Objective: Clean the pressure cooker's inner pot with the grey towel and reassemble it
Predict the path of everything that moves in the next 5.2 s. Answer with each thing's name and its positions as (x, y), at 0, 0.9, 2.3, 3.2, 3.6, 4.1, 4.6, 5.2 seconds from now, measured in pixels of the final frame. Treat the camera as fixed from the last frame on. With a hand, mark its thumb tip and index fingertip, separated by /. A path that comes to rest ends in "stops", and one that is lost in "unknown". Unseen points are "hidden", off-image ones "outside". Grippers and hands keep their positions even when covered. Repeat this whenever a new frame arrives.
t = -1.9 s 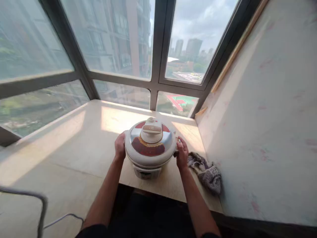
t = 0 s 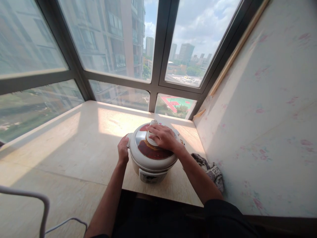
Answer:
white and maroon cooker lid: (154, 145) (155, 144) (181, 106) (180, 132) (180, 135) stops
pressure cooker body: (152, 173) (153, 174) (154, 163) (154, 159) (155, 158) (154, 158) (155, 158) (147, 165)
black-lined copper inner pot: hidden hidden (155, 146) (155, 146) (155, 146) (155, 146) (155, 146) (146, 149)
left hand: (128, 137)/(131, 134) (129, 137)/(133, 135) (128, 139)/(131, 136) (127, 140)/(130, 136) (127, 139)/(130, 136) (127, 140)/(130, 136) (128, 140)/(131, 137) (116, 148)/(116, 150)
right hand: (150, 136)/(145, 129) (149, 132)/(150, 126) (183, 91)/(184, 101) (181, 122)/(183, 122) (180, 126)/(182, 126) (178, 129)/(180, 127) (179, 128)/(180, 126) (175, 136)/(170, 137)

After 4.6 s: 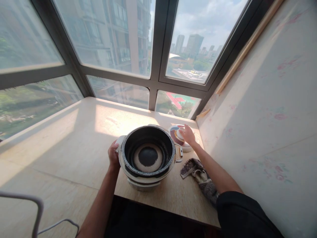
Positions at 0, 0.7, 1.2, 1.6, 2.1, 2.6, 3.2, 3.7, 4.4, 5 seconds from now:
pressure cooker body: (147, 167) (136, 175) (108, 163) (100, 153) (99, 149) stops
black-lined copper inner pot: (148, 151) (138, 155) (111, 145) (101, 137) (99, 138) (81, 129) (165, 153) (168, 167) stops
grey towel: (201, 178) (201, 178) (201, 178) (201, 178) (201, 178) (201, 178) (201, 178) (201, 178) (201, 178) (210, 181)
left hand: (118, 144)/(122, 141) (103, 153)/(104, 156) (77, 141)/(77, 144) (71, 135)/(71, 133) (70, 139)/(75, 135) unknown
right hand: (179, 130)/(180, 127) (172, 141)/(166, 142) (143, 136)/(138, 136) (132, 127)/(128, 131) (122, 126)/(121, 132) (116, 117)/(114, 109) (193, 159)/(196, 142) (186, 175)/(192, 163) (185, 175)/(191, 163) (196, 166)/(206, 163)

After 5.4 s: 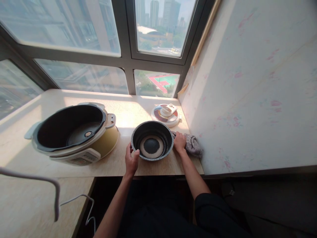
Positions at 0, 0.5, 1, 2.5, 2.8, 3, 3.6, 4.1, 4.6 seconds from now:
grey towel: (192, 145) (187, 141) (186, 142) (185, 148) (184, 149) (183, 150) (190, 137) (177, 130) (163, 128)
right hand: (172, 136)/(175, 134) (181, 133)/(180, 132) (190, 143)/(188, 137) (188, 151)/(186, 135) unknown

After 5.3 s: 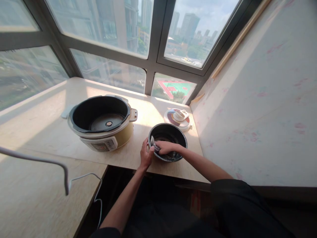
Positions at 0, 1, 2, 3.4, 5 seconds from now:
grey towel: (165, 151) (163, 145) (160, 141) (184, 138) (172, 141)
left hand: (152, 146)/(149, 138) (152, 146)/(151, 139) (152, 136)/(154, 134) (155, 139)/(155, 136) (153, 143)/(149, 135)
right hand: (160, 153)/(155, 149) (156, 144)/(153, 145) (154, 137)/(158, 134) (182, 132)/(182, 131) (168, 137)/(170, 135)

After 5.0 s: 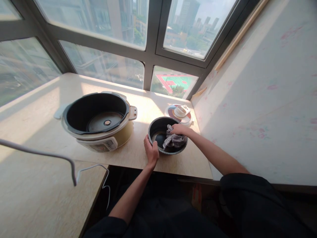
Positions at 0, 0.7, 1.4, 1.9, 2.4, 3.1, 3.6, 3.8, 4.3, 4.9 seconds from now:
black-lined copper inner pot: (167, 136) (167, 135) (168, 135) (167, 136) (166, 135) (170, 140) (171, 140) (168, 142) stops
grey towel: (174, 138) (172, 140) (159, 138) (189, 134) (209, 149) (194, 143) (194, 137) (194, 143) (190, 150) (186, 158)
left hand: (154, 142)/(149, 134) (154, 141)/(148, 134) (154, 142)/(149, 133) (159, 142)/(152, 133) (181, 151)/(177, 153) (175, 140)/(171, 145) (163, 134)/(156, 142) (156, 129)/(149, 139) (157, 126)/(157, 136) (163, 126)/(161, 140)
right hand: (170, 134)/(171, 133) (167, 149)/(165, 149) (154, 144)/(152, 143) (190, 133)/(190, 126) (213, 149)/(219, 145) (195, 141)/(195, 133) (194, 131)/(190, 124) (194, 138)/(188, 125) (188, 137)/(181, 130) (186, 146)/(180, 132)

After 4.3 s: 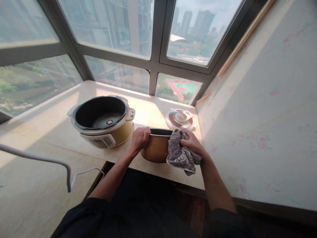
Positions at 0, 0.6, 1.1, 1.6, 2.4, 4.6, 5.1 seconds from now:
black-lined copper inner pot: (158, 145) (158, 144) (159, 146) (160, 149) (163, 136) (161, 123) (168, 132)
grey towel: (181, 153) (174, 161) (190, 150) (191, 157) (170, 166) (164, 169) (196, 148)
left hand: (149, 128)/(150, 137) (155, 128)/(152, 141) (143, 126)/(141, 138) (144, 126)/(145, 139) (168, 132)/(159, 146) (135, 122)/(139, 124) (138, 126)/(137, 137)
right hand: (180, 141)/(174, 133) (176, 149)/(171, 135) (182, 141)/(178, 134) (184, 146)/(181, 139) (174, 154)/(171, 143) (173, 158)/(177, 148) (200, 141)/(200, 139)

